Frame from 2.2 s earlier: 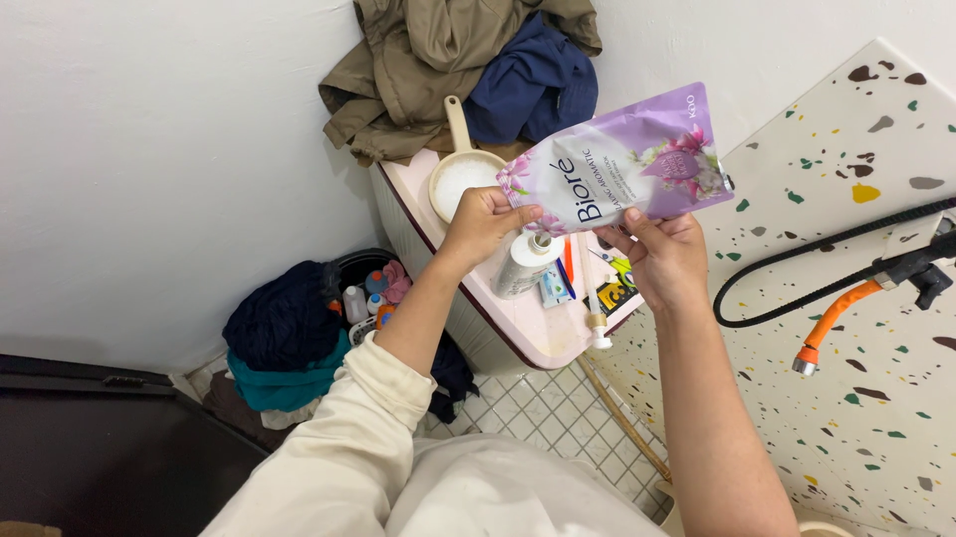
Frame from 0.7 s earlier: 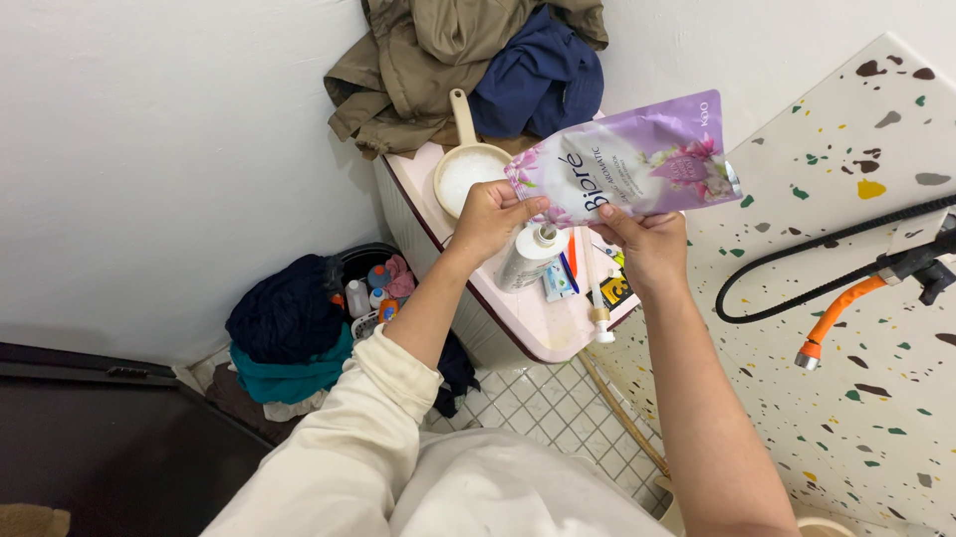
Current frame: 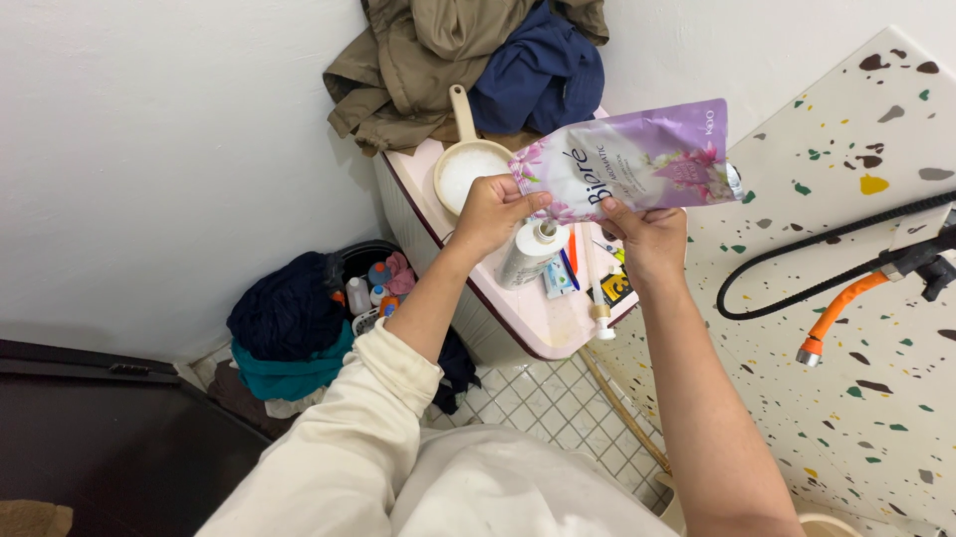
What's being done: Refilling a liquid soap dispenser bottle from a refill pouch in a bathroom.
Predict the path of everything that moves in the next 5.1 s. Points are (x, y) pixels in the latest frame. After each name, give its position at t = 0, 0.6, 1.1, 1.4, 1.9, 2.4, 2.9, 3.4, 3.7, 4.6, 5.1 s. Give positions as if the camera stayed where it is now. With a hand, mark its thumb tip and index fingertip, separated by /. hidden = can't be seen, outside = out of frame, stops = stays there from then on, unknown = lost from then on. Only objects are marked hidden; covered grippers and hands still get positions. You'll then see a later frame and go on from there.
left hand: (549, 198)/(549, 198) (548, 198)/(548, 198) (548, 196)/(551, 194) (548, 198)/(531, 210) (548, 198)/(540, 204) (548, 196)/(532, 208) (550, 198)/(546, 201) (548, 199)/(547, 196) stops
right hand: (607, 200)/(610, 190) (606, 196)/(608, 188) (604, 195)/(607, 192) (604, 196)/(607, 189) (604, 196)/(607, 188) (603, 196)/(608, 191) (607, 196)/(609, 188) (606, 198)/(609, 185) (605, 198)/(607, 185) (624, 183)/(614, 178) (665, 169)/(634, 150)

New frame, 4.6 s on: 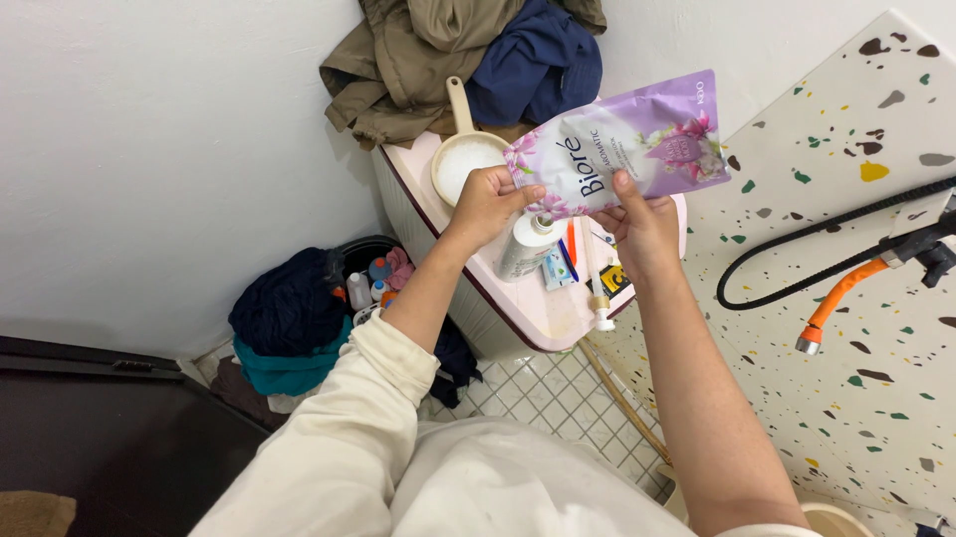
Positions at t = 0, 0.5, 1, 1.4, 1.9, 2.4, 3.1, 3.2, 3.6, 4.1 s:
left hand: (542, 192)/(546, 183) (541, 192)/(545, 184) (542, 193)/(545, 186) (547, 194)/(546, 190) (552, 196)/(550, 194) (550, 201)/(552, 189) (553, 204)/(554, 186) stops
right hand: (622, 175)/(612, 170) (663, 160)/(631, 142) (663, 158)/(635, 139) (663, 157)/(634, 136) (667, 159)/(637, 135) (664, 159)/(638, 136) (667, 160)/(639, 138) (666, 161)/(638, 139) (673, 163)/(645, 142) (675, 171)/(648, 149)

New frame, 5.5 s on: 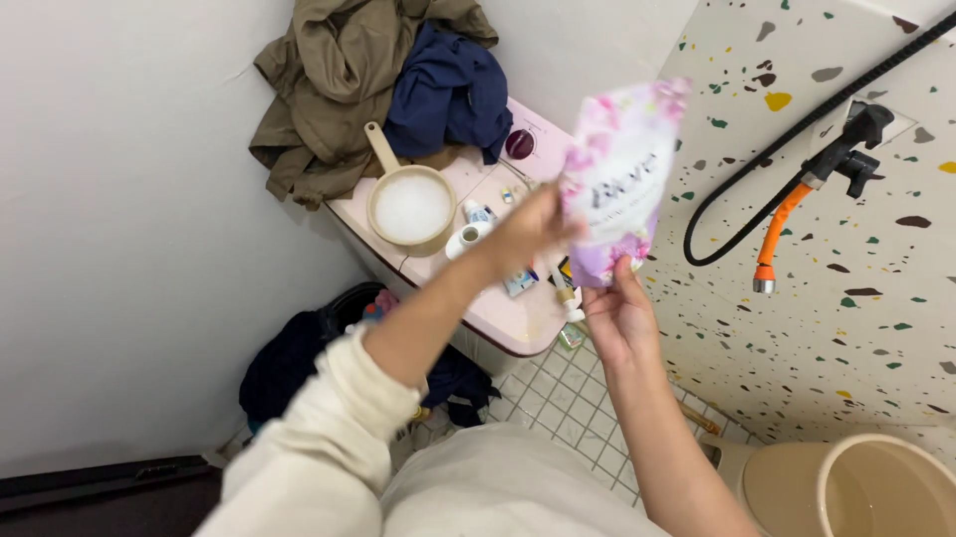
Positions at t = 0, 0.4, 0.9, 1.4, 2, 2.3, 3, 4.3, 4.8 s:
purple Bioré refill pouch: (620, 185) (574, 172) (548, 149) (567, 138) (579, 150) (586, 154) (641, 351) (641, 282) (551, 280)
left hand: (591, 221)/(604, 174) (542, 236)/(559, 225) (551, 261)/(546, 229) (537, 221)/(540, 208) (546, 222)/(550, 219) (537, 208)/(556, 219) (556, 360)/(569, 349) (580, 324)/(595, 304) (562, 376)/(513, 277)
right hand: (627, 257)/(619, 247) (590, 251)/(568, 255) (599, 241)/(585, 238) (609, 229)/(598, 218) (601, 236)/(601, 233) (624, 228)/(614, 214) (623, 356)/(585, 360) (667, 316)/(669, 286) (594, 323)/(588, 285)

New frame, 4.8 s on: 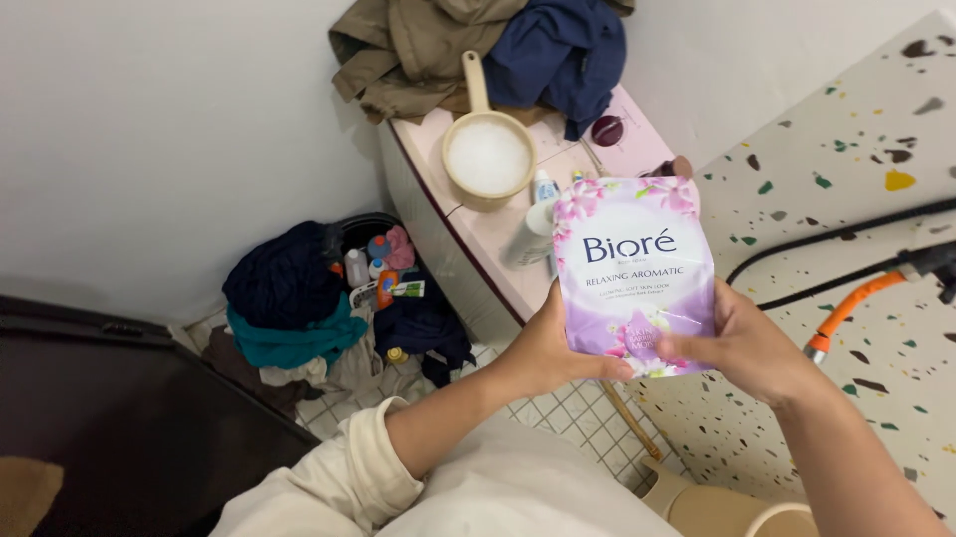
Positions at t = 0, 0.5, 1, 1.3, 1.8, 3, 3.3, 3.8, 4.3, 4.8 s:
purple Bioré refill pouch: (633, 274) (660, 244) (648, 253) (653, 246) (668, 272) (638, 316) (641, 311) (630, 298) (630, 297) (638, 288)
left hand: (628, 373)/(596, 258) (606, 321)/(606, 249) (626, 339)/(625, 281) (625, 327)/(631, 293) (614, 341)/(618, 311) (615, 363)/(624, 327) (619, 347)/(628, 322) (616, 308)/(616, 289) (614, 294)/(613, 278) (615, 282)/(623, 280)
right hand: (659, 330)/(658, 291) (657, 332)/(651, 307) (634, 341)/(641, 306) (643, 320)/(644, 298) (659, 339)/(651, 322) (651, 342)/(643, 319) (643, 324)/(639, 289) (641, 301)/(640, 284) (648, 279)/(642, 266) (643, 264)/(637, 247)

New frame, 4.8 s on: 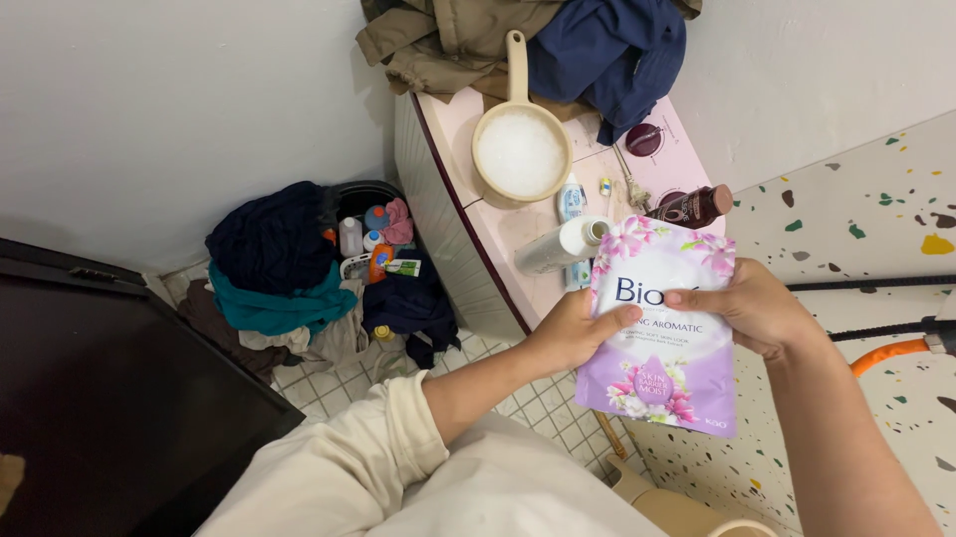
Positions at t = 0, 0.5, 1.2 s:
purple Bioré refill pouch: (660, 322) (675, 312) (701, 300)
left hand: (638, 313)/(644, 310) (647, 305)/(652, 299) (664, 297)/(672, 297)
right hand: (670, 298)/(663, 276) (681, 281)/(671, 264) (696, 262)/(690, 251)

